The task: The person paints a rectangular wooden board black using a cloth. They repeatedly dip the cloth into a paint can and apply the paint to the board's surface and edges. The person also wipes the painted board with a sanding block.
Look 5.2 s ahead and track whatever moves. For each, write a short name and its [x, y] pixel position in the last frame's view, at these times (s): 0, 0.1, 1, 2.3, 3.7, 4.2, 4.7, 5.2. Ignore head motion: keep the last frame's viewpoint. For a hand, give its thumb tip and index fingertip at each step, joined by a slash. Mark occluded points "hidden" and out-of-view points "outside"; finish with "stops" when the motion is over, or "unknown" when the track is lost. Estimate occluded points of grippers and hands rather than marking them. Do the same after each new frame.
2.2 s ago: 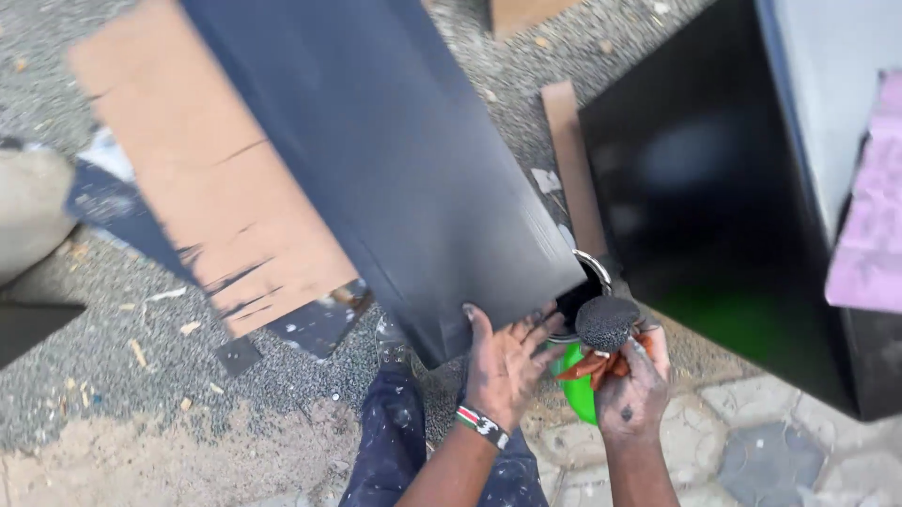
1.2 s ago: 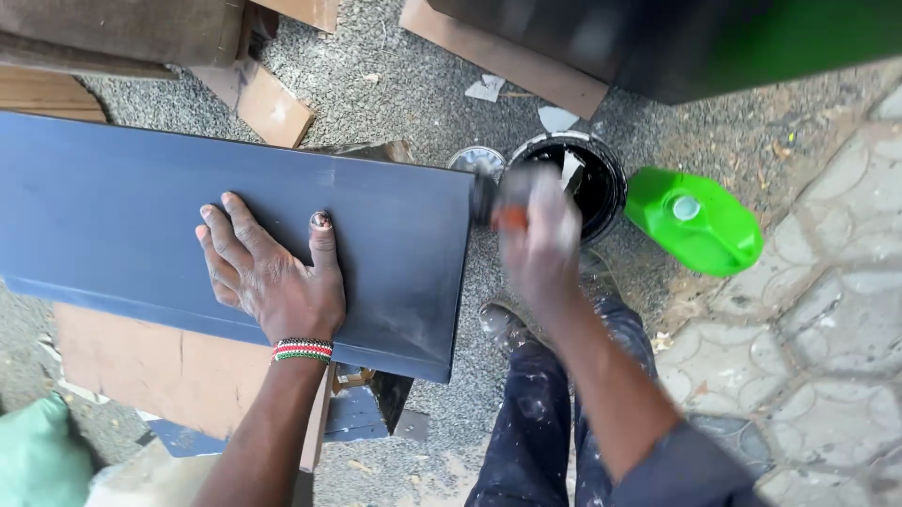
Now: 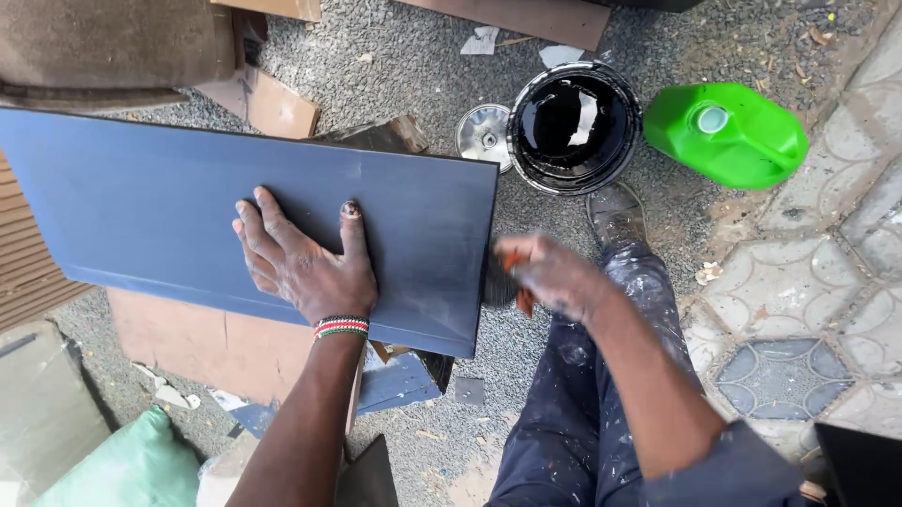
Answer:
long black-painted wooden board: [247, 225] [251, 227] [248, 217] [270, 218] [336, 237] [307, 250] [333, 295] [333, 295]
orange cloth pad soaked in black paint: [506, 277] [500, 322] [468, 328] [551, 361] [539, 327] [556, 295] [564, 133] [579, 120]
left hand: [355, 210]/[259, 191] [355, 211]/[259, 192] [356, 205]/[260, 196] [350, 206]/[262, 199] [123, 182]/[200, 225] [179, 211]/[146, 230] [580, 263]/[564, 242] [549, 219]/[542, 204]
right hand: [520, 271]/[497, 256] [510, 315]/[492, 299] [460, 331]/[464, 314] [539, 358]/[552, 338] [534, 315]/[546, 287] [540, 281]/[548, 260] [576, 138]/[571, 136] [583, 123]/[576, 120]

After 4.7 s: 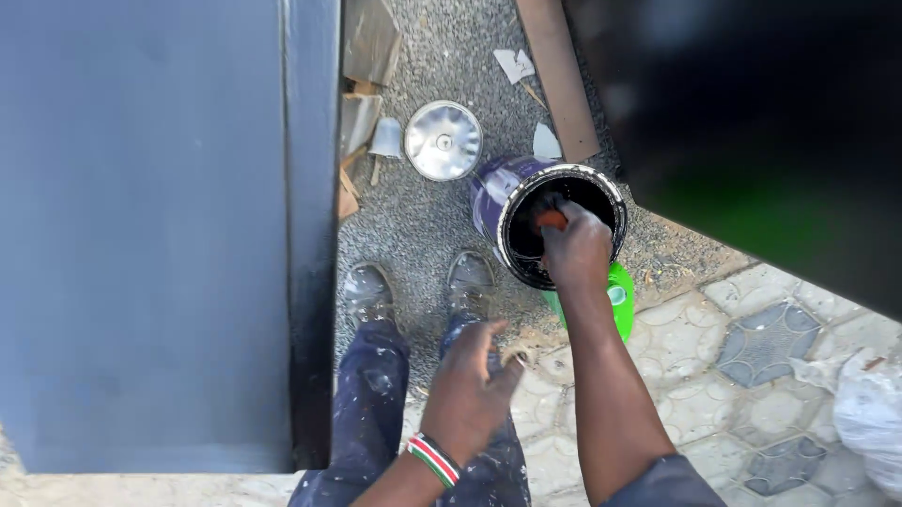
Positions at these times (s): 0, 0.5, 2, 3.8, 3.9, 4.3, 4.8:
long black-painted wooden board: [162, 155] [162, 155] [215, 133] [274, 146] [274, 140] [258, 138] [257, 108]
orange cloth pad soaked in black paint: [547, 220] [551, 216] [436, 344] [330, 396] [330, 262] [322, 429] [300, 371]
left hand: [518, 362]/[504, 324] [505, 292]/[492, 264] [117, 53]/[101, 106] [177, 17]/[172, 56] [175, 23]/[178, 70] [171, 21]/[130, 16] [163, 17]/[114, 45]
right hand: [553, 234]/[548, 226] [554, 221]/[547, 212] [452, 350]/[424, 294] [343, 387]/[347, 407] [349, 260]/[357, 271] [353, 427]/[323, 431] [319, 398]/[287, 368]

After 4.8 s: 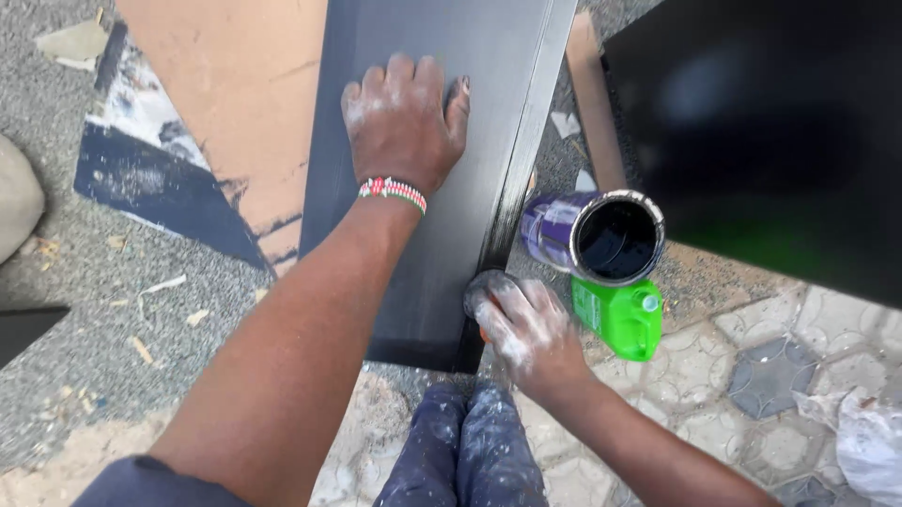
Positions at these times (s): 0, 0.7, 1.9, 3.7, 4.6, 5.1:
long black-painted wooden board: [437, 141] [455, 78] [449, 58] [456, 49] [451, 71] [450, 74]
orange cloth pad soaked in black paint: [486, 300] outside outside outside [562, 145] [585, 73]
right hand: [494, 321]/[481, 296] outside outside outside [578, 154]/[541, 129] [595, 77]/[580, 75]

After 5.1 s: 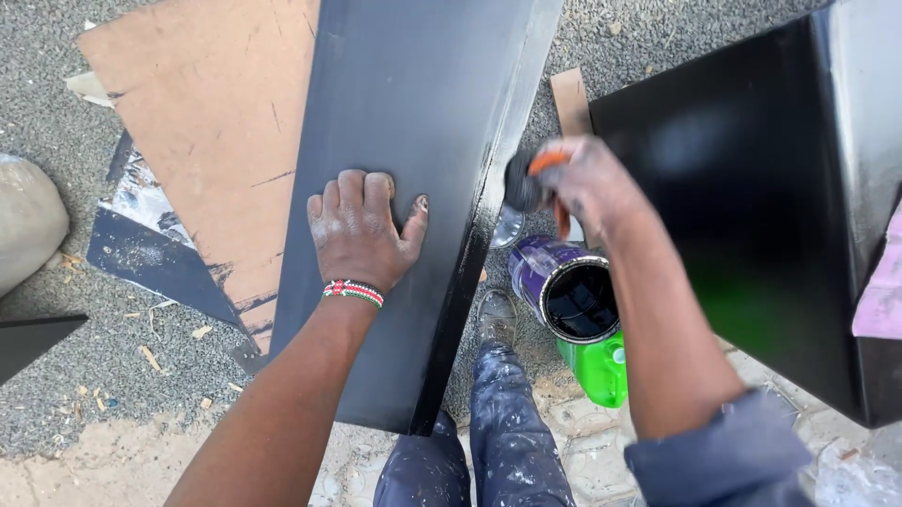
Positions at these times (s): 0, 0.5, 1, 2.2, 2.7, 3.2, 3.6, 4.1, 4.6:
long black-painted wooden board: [409, 183] [406, 189] [396, 213] [441, 168] [451, 171] [453, 199] [447, 218] [437, 197] [442, 178]
orange cloth pad soaked in black paint: [536, 179] [530, 305] [487, 366] [528, 376] [541, 155] [510, 355] [512, 429] [556, 326] outside
left hand: [424, 203]/[387, 198] [420, 210]/[383, 204] [416, 201]/[378, 200] [435, 166]/[421, 185] [469, 160]/[427, 175] [470, 159]/[428, 178] [462, 155]/[425, 176] [452, 162]/[419, 173] [457, 161]/[424, 171]
right hand: [544, 182]/[531, 180] [525, 291]/[509, 289] [485, 331]/[477, 329] [545, 352]/[527, 338] [560, 169]/[526, 129] [524, 362]/[495, 328] [530, 433]/[510, 406] [555, 306]/[552, 297] outside

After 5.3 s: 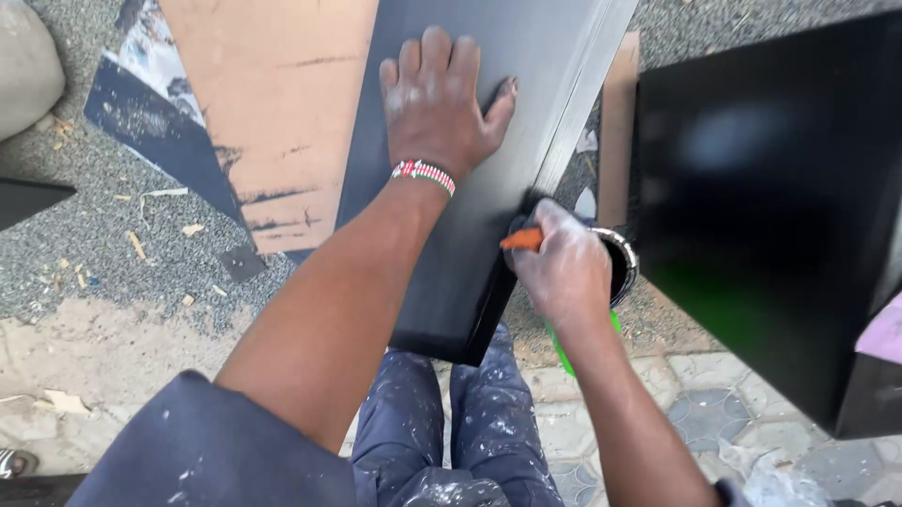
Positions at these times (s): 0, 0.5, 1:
orange cloth pad soaked in black paint: [523, 239] [457, 416] [520, 319]
right hand: [518, 251]/[540, 245] [456, 421]/[462, 411] [509, 310]/[534, 303]

